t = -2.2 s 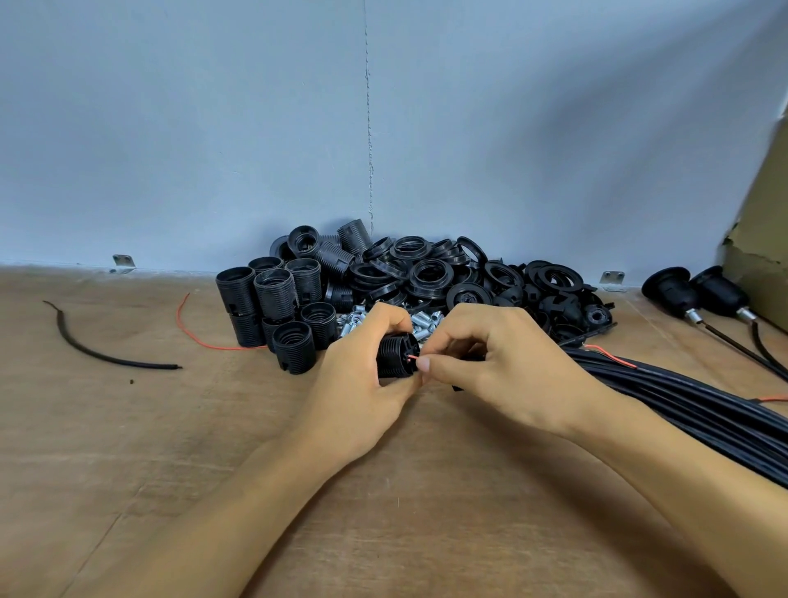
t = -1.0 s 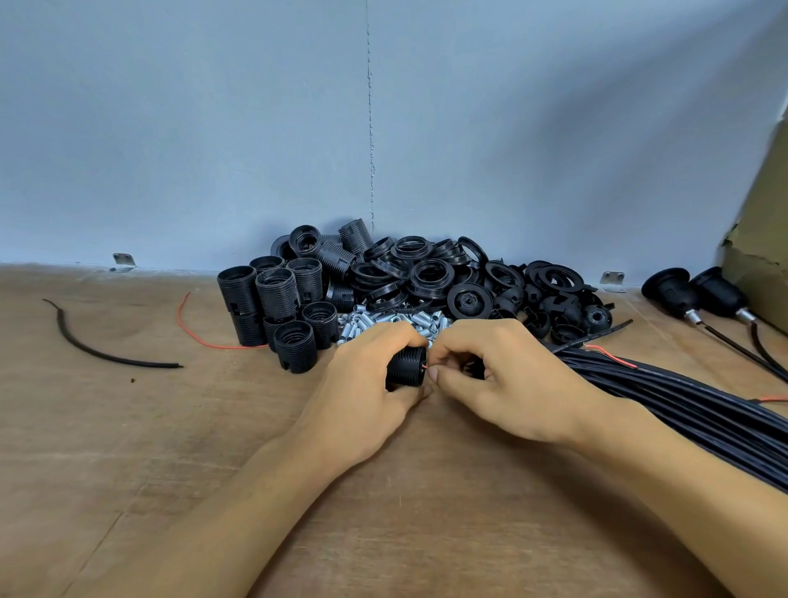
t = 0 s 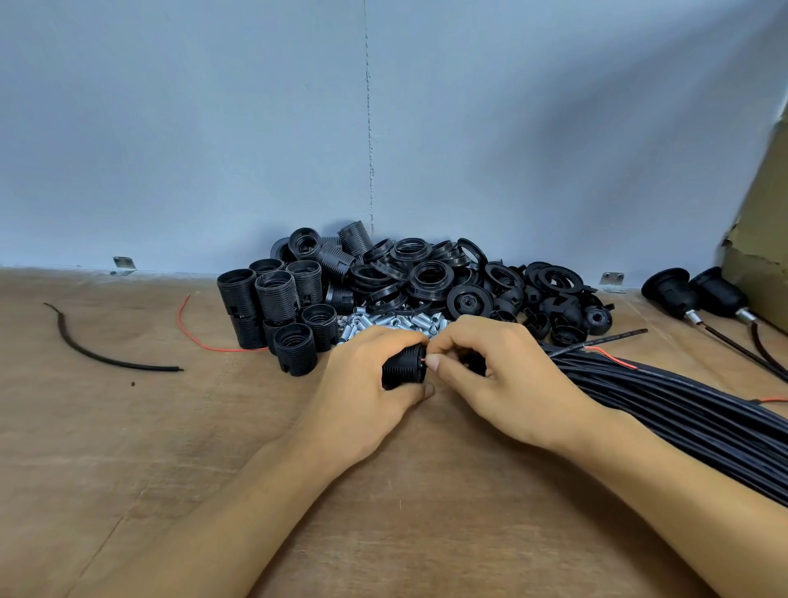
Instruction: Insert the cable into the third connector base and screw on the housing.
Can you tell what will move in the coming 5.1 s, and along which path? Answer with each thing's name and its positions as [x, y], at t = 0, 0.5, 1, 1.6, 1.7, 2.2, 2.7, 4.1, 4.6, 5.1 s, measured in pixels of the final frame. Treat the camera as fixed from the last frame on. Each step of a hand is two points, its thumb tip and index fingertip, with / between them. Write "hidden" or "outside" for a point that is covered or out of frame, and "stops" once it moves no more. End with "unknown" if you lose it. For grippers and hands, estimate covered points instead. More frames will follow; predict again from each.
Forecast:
left hand: [433, 383]/[431, 344] [434, 388]/[430, 363] [434, 377]/[431, 355] [441, 383]/[430, 367] [442, 384]/[433, 365] [435, 375]/[431, 345] [442, 378]/[433, 360] [445, 380]/[437, 370] [437, 377]/[432, 358] [444, 386]/[440, 352]
right hand: [432, 359]/[433, 369] [434, 364]/[436, 372] [433, 355]/[430, 362] [435, 363]/[436, 373] [434, 365]/[435, 374] [438, 353]/[436, 362] [438, 356]/[438, 368] [441, 363]/[444, 380] [437, 359]/[434, 369] [441, 355]/[437, 373]

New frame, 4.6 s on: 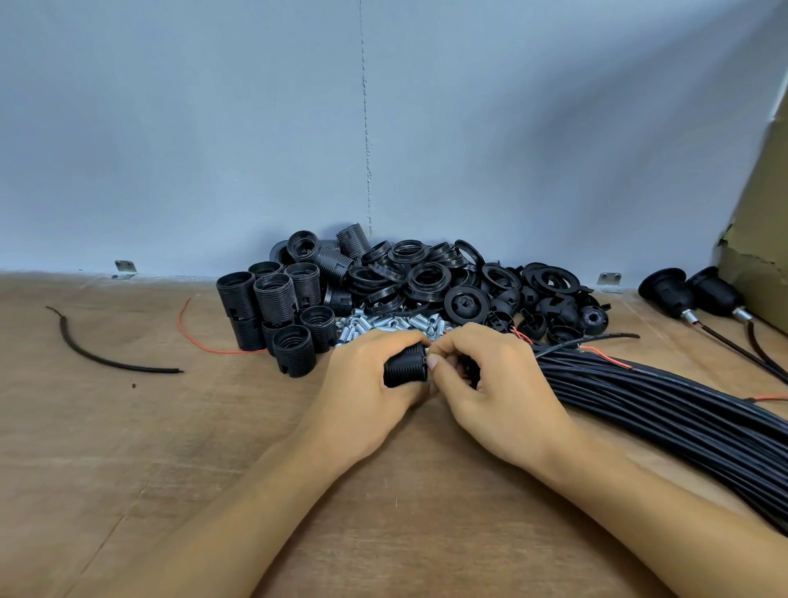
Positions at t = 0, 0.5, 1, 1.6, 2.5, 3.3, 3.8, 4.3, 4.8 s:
black threaded socket housing: [405, 366] [408, 370] [409, 367] [388, 352] [401, 360] [407, 367] [397, 363] stops
black socket base cap with metal stem: [469, 369] [473, 370] [471, 370] [463, 353] [443, 359] [442, 365] [431, 362] stops
black cable with red wire: [579, 340] [583, 340] [584, 343] [591, 342] [574, 339] [577, 342] [578, 344] [600, 350] [602, 351]
left hand: [433, 378]/[429, 358] [441, 386]/[436, 353] [438, 380]/[432, 353] [421, 371]/[402, 334] [419, 367]/[411, 338] [454, 371]/[429, 357] [461, 373]/[412, 364] [388, 327]/[396, 353] [390, 331]/[417, 349]
right hand: [433, 359]/[430, 370] [437, 356]/[433, 373] [435, 356]/[432, 376] [459, 374]/[441, 311] [443, 375]/[433, 338] [448, 392]/[444, 361] [438, 392]/[428, 349] [422, 382]/[429, 343] [427, 386]/[434, 345]

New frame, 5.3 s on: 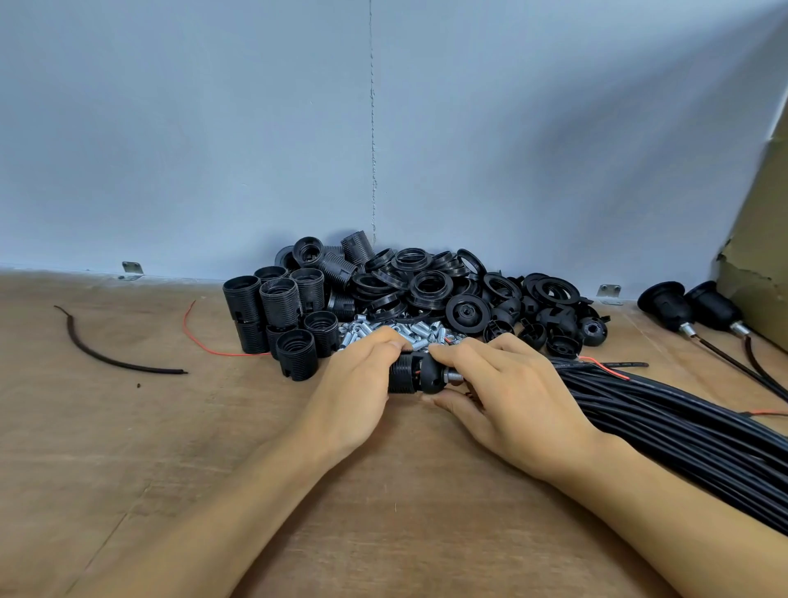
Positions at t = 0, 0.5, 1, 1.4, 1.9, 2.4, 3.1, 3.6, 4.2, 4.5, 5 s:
black threaded socket housing: [401, 372] [398, 365] [403, 371] [404, 372] [398, 362] [409, 358] [416, 369] [414, 367] stops
black socket base cap with metal stem: [431, 374] [434, 379] [431, 374] [431, 374] [428, 363] [437, 356] [441, 368] [442, 365] [434, 366] stops
black cable with red wire: [609, 365] [615, 364] [612, 363] [610, 362] [606, 361] [612, 361] [618, 364] [617, 364] [618, 368] [625, 367] [627, 370]
left hand: [392, 341]/[411, 362] [450, 362]/[422, 370] [460, 391]/[415, 370] [457, 394]/[417, 373] [453, 370]/[422, 359] [411, 303]/[427, 361] [421, 337]/[400, 363] [424, 343]/[412, 362] [465, 372]/[423, 370] [459, 371]/[427, 371] [451, 369]/[429, 348]
right hand: [431, 390]/[436, 359] [433, 392]/[443, 368] [453, 382]/[441, 361] [448, 385]/[441, 359] [431, 385]/[432, 353] [431, 362]/[455, 374] [425, 380]/[460, 383] [428, 385]/[442, 361] [438, 396]/[445, 365] [432, 390]/[448, 371] [445, 383]/[439, 353]

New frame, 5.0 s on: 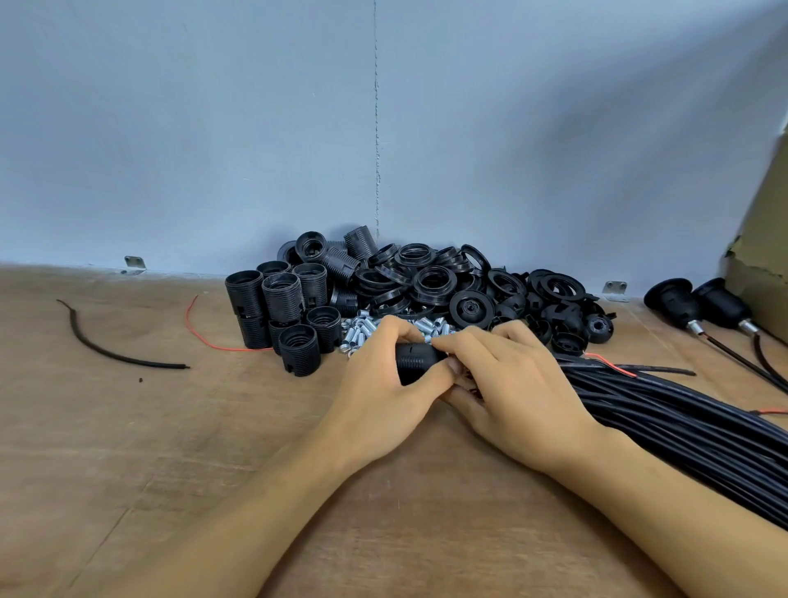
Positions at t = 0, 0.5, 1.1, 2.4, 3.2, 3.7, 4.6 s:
black threaded socket housing: [414, 363] [435, 364] [439, 370] [439, 368] [443, 370] [431, 335] [425, 341]
black socket base cap with metal stem: [438, 358] [464, 358] [466, 368] [467, 367] [462, 370] [459, 342] [457, 346]
black cable with red wire: [634, 367] [625, 329] [596, 332] [609, 334] [607, 340] [608, 353] [615, 354]
black plastic shade ring: [435, 282] [435, 282] [429, 285] [488, 312] [417, 329] [408, 330] [401, 336]
left hand: [455, 365]/[433, 344] [450, 376]/[435, 350] [451, 379]/[441, 353] [452, 383]/[435, 333] [429, 348]/[433, 328] [408, 345]/[434, 325] [401, 325]/[416, 297]
right hand: [448, 380]/[443, 349] [491, 361]/[456, 336] [450, 296]/[434, 269] [459, 333]/[457, 335] [439, 393]/[426, 328] [450, 361]/[457, 318] [448, 360]/[445, 314]

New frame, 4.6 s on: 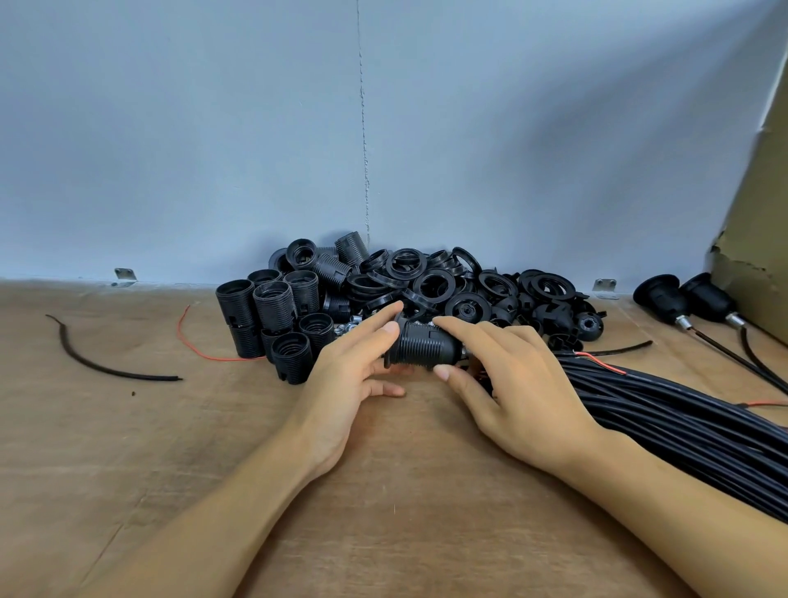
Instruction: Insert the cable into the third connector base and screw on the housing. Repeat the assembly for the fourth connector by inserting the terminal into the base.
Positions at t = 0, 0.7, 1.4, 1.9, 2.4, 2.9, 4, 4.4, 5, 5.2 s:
black threaded socket housing: [417, 345] [422, 351] [442, 323] [449, 317] [451, 316] [439, 333] [570, 292] [601, 282] [591, 286] [591, 286]
black socket base cap with metal stem: [449, 349] [453, 353] [473, 334] [477, 328] [479, 327] [468, 338] hidden hidden [605, 299] [605, 299]
black cable with red wire: [603, 353] [604, 350] [622, 358] [622, 361] [623, 361] [623, 357] [761, 359] [775, 363] [713, 366] [713, 366]
black plastic shade ring: [393, 342] [402, 348] [425, 316] [431, 311] [434, 310] [422, 331] hidden hidden [584, 278] [584, 278]
left hand: [392, 330]/[407, 302] [403, 343]/[422, 313] [415, 354]/[390, 300] [414, 373]/[403, 329] [412, 377]/[404, 334] [424, 372]/[420, 338] [421, 378]/[428, 361] [423, 378]/[431, 362] [422, 385]/[431, 367] [388, 381]/[404, 360]
right hand: [440, 363]/[436, 317] [448, 347]/[454, 364] [447, 349]/[463, 313] [452, 345]/[465, 309] [453, 344]/[468, 305] [449, 358]/[458, 313] [612, 304]/[664, 289] [605, 279]/[605, 289] [472, 283]/[466, 283] [427, 343]/[415, 327]

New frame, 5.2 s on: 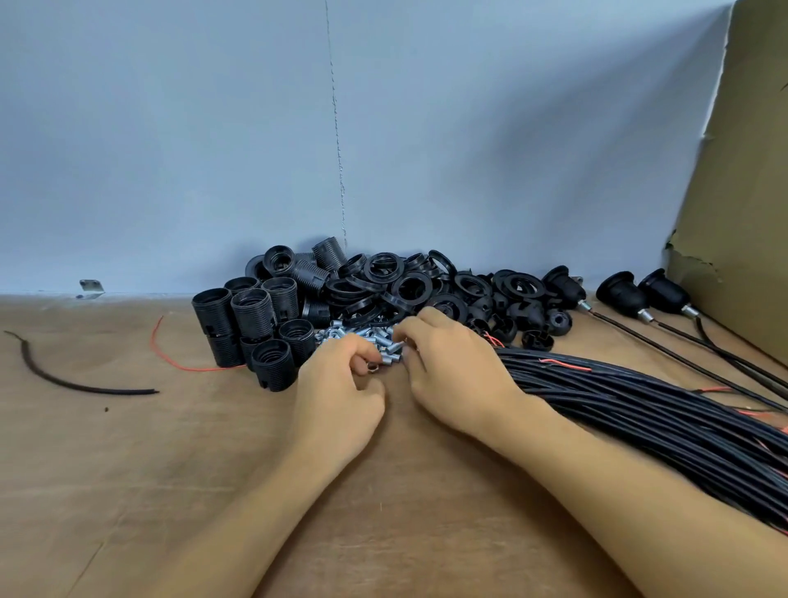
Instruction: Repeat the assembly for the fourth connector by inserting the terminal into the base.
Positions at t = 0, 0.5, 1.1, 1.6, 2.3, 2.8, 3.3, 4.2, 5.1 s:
small silver threaded tube: hidden [405, 363] [403, 367] [389, 362] [387, 347] stops
small silver nut: [373, 367] [367, 368] [372, 369] [377, 367] [377, 349] [386, 352] [380, 349] [382, 343] [387, 347]
left hand: [369, 383]/[385, 362] [364, 370]/[371, 358] [362, 363]/[369, 364] [370, 356]/[375, 364] [372, 354]/[385, 335] [383, 360]/[390, 339] [377, 358]/[386, 338] [388, 337]/[384, 327] [386, 348]/[387, 341]
right hand: [406, 344]/[393, 329] [404, 363]/[405, 357] [414, 360]/[407, 356] [392, 358]/[394, 354] [397, 346]/[388, 341] [398, 325]/[410, 373] [394, 339]/[395, 350] stops

